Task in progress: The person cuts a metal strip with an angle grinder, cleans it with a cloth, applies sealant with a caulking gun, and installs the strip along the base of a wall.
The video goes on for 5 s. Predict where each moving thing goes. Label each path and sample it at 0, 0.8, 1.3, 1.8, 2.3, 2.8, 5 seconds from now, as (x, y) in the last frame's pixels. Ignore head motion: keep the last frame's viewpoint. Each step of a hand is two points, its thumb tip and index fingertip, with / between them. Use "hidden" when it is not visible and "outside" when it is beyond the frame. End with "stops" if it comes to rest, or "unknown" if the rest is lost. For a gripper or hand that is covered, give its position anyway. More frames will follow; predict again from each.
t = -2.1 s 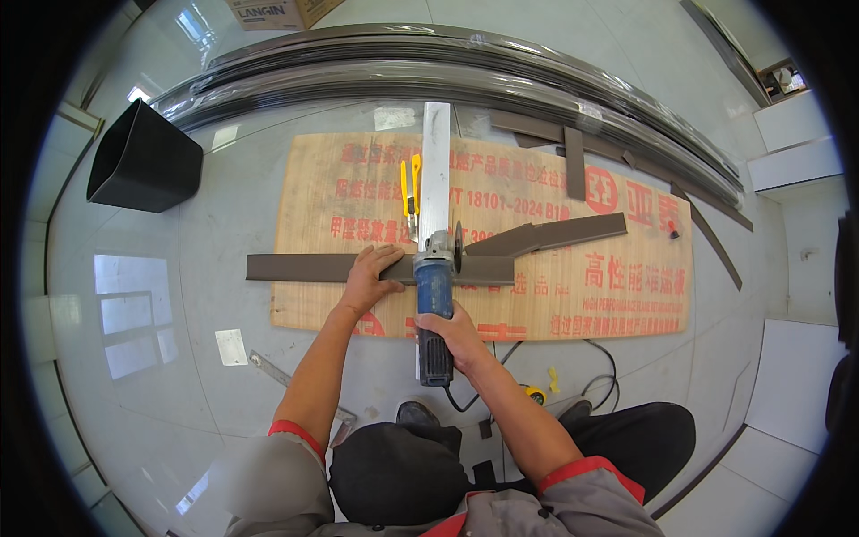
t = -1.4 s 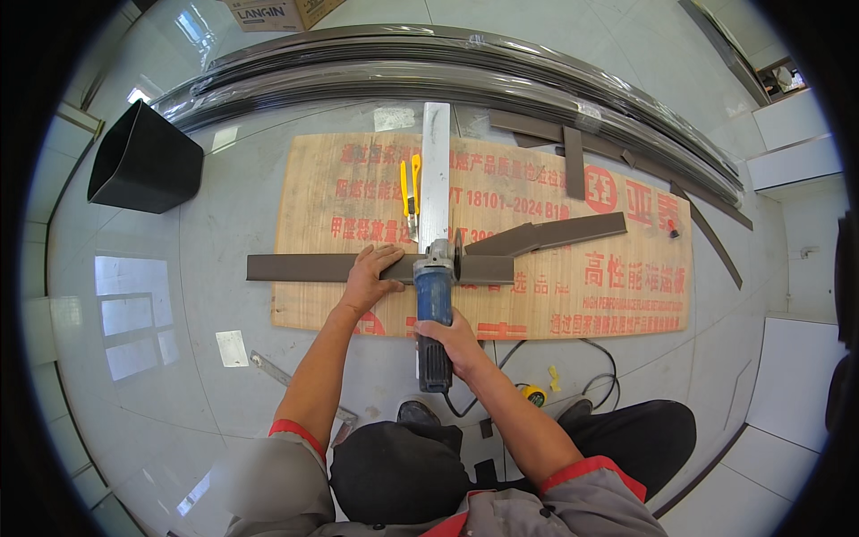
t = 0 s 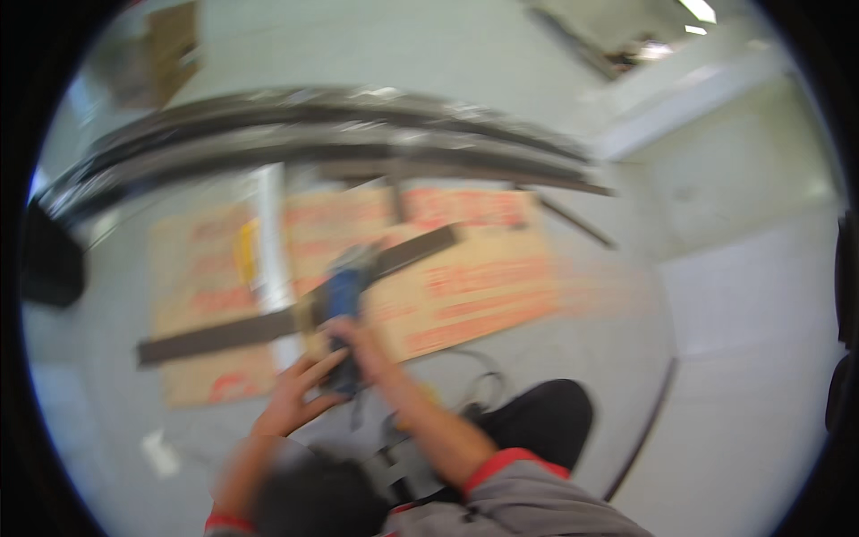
blue angle grinder: (345, 309) (428, 278) (473, 271) stops
long brown metal strip: (225, 336) (225, 336) (225, 336) (225, 336) (214, 343) (248, 309) (323, 257)
steel try square: (202, 462) (202, 462) (202, 462) (211, 463) (224, 464) (223, 404) (267, 364)
wooden plank with one white face: (274, 268) (274, 268) (274, 268) (274, 268) (274, 268) (274, 268) (275, 297)
left hand: (340, 404)/(339, 354) (333, 408)/(321, 376) (287, 482)/(278, 471) (248, 470)/(232, 478) (268, 472)/(266, 472) (267, 418)/(266, 415) (320, 392)/(279, 371)
right hand: (334, 327)/(332, 327) (405, 282)/(402, 290) (454, 285)/(476, 277) (432, 276)/(438, 257) (296, 332)/(297, 305) (345, 275)/(343, 268) (516, 278)/(526, 276)

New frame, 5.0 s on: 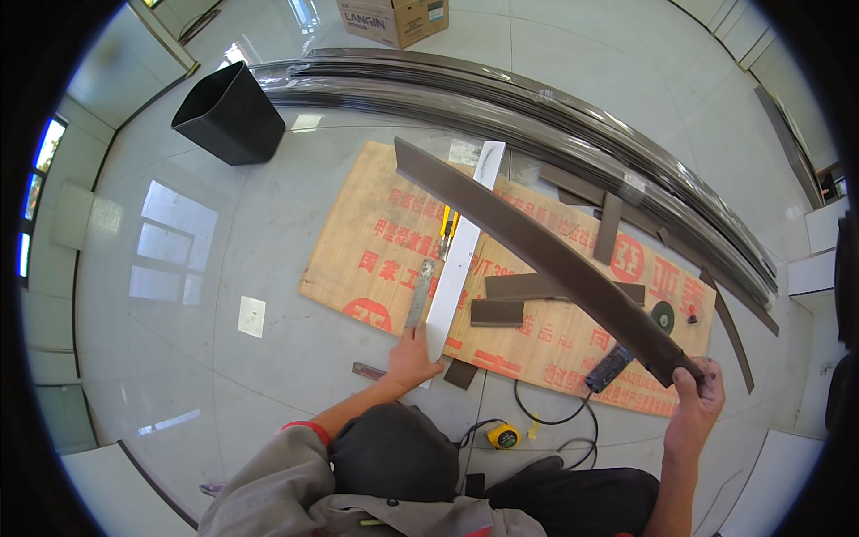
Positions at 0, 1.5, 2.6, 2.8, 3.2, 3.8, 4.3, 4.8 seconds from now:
long brown metal strip: (548, 255) (564, 247) (521, 338) (515, 359) (455, 305) (404, 427) (419, 495) (390, 502)
steel try square: (416, 311) (415, 315) (360, 354) stops
yellow tape measure: (503, 436) (503, 436) (503, 436) (503, 436) (503, 436) (503, 436) (504, 436) (515, 468)
left hand: (442, 362)/(420, 323) (411, 357)/(395, 340) (523, 363)/(535, 305) (517, 360)/(517, 344) (464, 314)/(457, 307) (455, 410)/(458, 380) (476, 481)/(483, 451) (465, 507)/(461, 493)
right hand: (680, 371)/(688, 374) (686, 368)/(693, 364) (624, 411)/(625, 419) (633, 395)/(636, 397) (643, 404)/(654, 387) (579, 480)/(575, 462) (512, 465)/(500, 453) (515, 489)/(514, 470)

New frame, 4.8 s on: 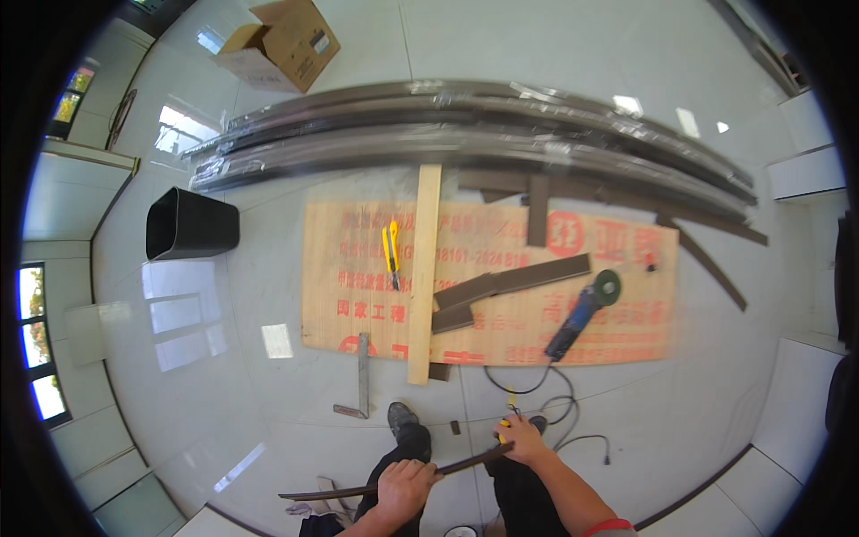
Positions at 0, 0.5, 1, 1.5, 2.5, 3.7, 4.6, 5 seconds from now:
long brown metal strip: (400, 481) (251, 509) (174, 383) (233, 44) outside hidden hidden hidden
yellow tape measure: (506, 430) outside outside (757, 222) hidden outside hidden hidden
left hand: (440, 478)/(433, 470) (276, 495)/(269, 489) (156, 415)/(166, 410) (184, 61)/(179, 91) unknown
right hand: (504, 449)/(500, 435) outside outside (792, 136)/(766, 165) outside unknown

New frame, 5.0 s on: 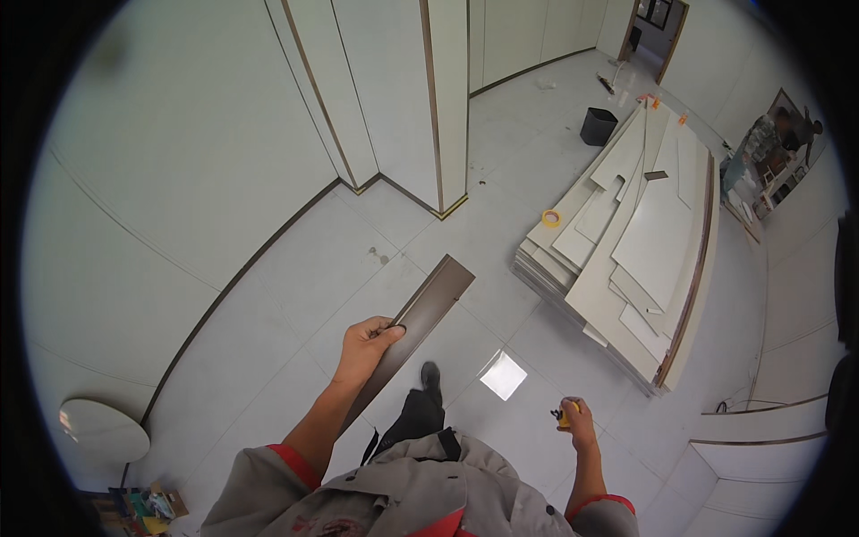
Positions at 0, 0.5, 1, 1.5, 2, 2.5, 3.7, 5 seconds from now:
long brown metal strip: (400, 342) (473, 155) (536, 80) (543, 46) (551, 32) (558, 28) (605, 37) (664, 55)
yellow tape measure: (566, 415) (568, 403) (588, 188) (597, 176) (607, 115) (600, 86) (636, 75) (673, 86)
left hand: (400, 329)/(402, 329) (479, 144)/(478, 147) (537, 75)/(537, 79) (546, 45)/(552, 46) (554, 31)/(559, 32) (561, 29)/(564, 30) (608, 39)/(608, 41) (666, 57)/(667, 57)
right hand: (565, 402)/(563, 402) (554, 380)/(550, 389) (585, 175)/(584, 183) (593, 163)/(593, 171) (605, 106)/(606, 112) (599, 79)/(599, 85) (636, 73)/(635, 78) (663, 80)/(664, 84)

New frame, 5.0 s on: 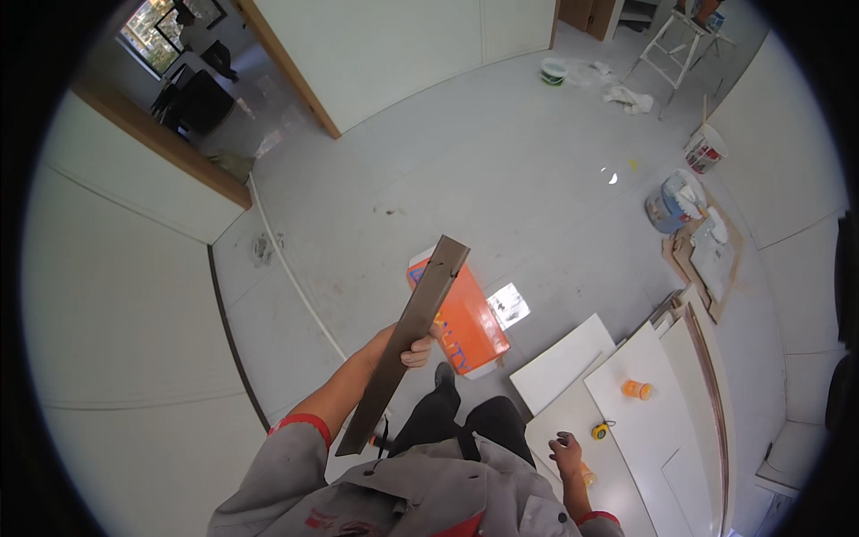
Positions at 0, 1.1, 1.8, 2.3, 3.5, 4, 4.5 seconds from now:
long brown metal strip: (405, 342) (591, 65) (601, 43) (618, 53) (621, 86) stops
left hand: (422, 330)/(437, 335) (599, 59)/(600, 65) (604, 41)/(603, 44) (622, 52)/(619, 55) (626, 87)/(621, 86) stops
right hand: (551, 444)/(558, 435) (596, 91)/(590, 97) (684, 148)/(684, 154) (676, 93)/(675, 96) (634, 92)/(633, 92) stops

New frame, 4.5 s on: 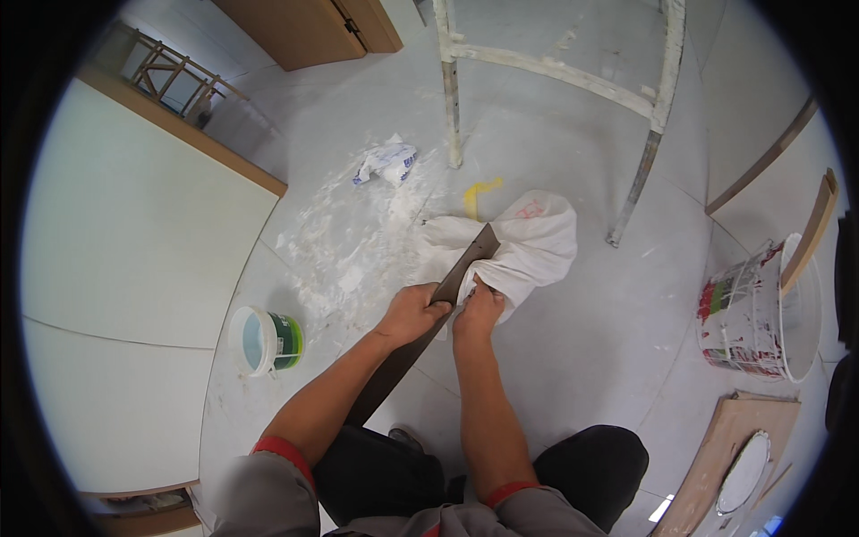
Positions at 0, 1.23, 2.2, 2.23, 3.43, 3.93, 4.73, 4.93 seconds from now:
long brown metal strip: (417, 325) (404, 313) (393, 338) (393, 338) (356, 310) (328, 323) (310, 310) (313, 307)
white cloth: (517, 251) (513, 248) (520, 251) (523, 252) (514, 224) (504, 245) (500, 245) (514, 252)
left hand: (445, 306)/(440, 303) (425, 291)/(415, 279) (413, 315)/(410, 310) (413, 315)/(410, 310) (369, 311)/(369, 301) (390, 307)/(385, 290) (363, 302)/(367, 292) (376, 293)/(377, 287)
right hand: (477, 271)/(481, 277) (516, 267)/(497, 259) (450, 260)/(452, 259) (453, 257)/(455, 256) (524, 205)/(522, 203) (432, 281)/(438, 277) (433, 260)/(451, 271) (445, 265)/(455, 272)

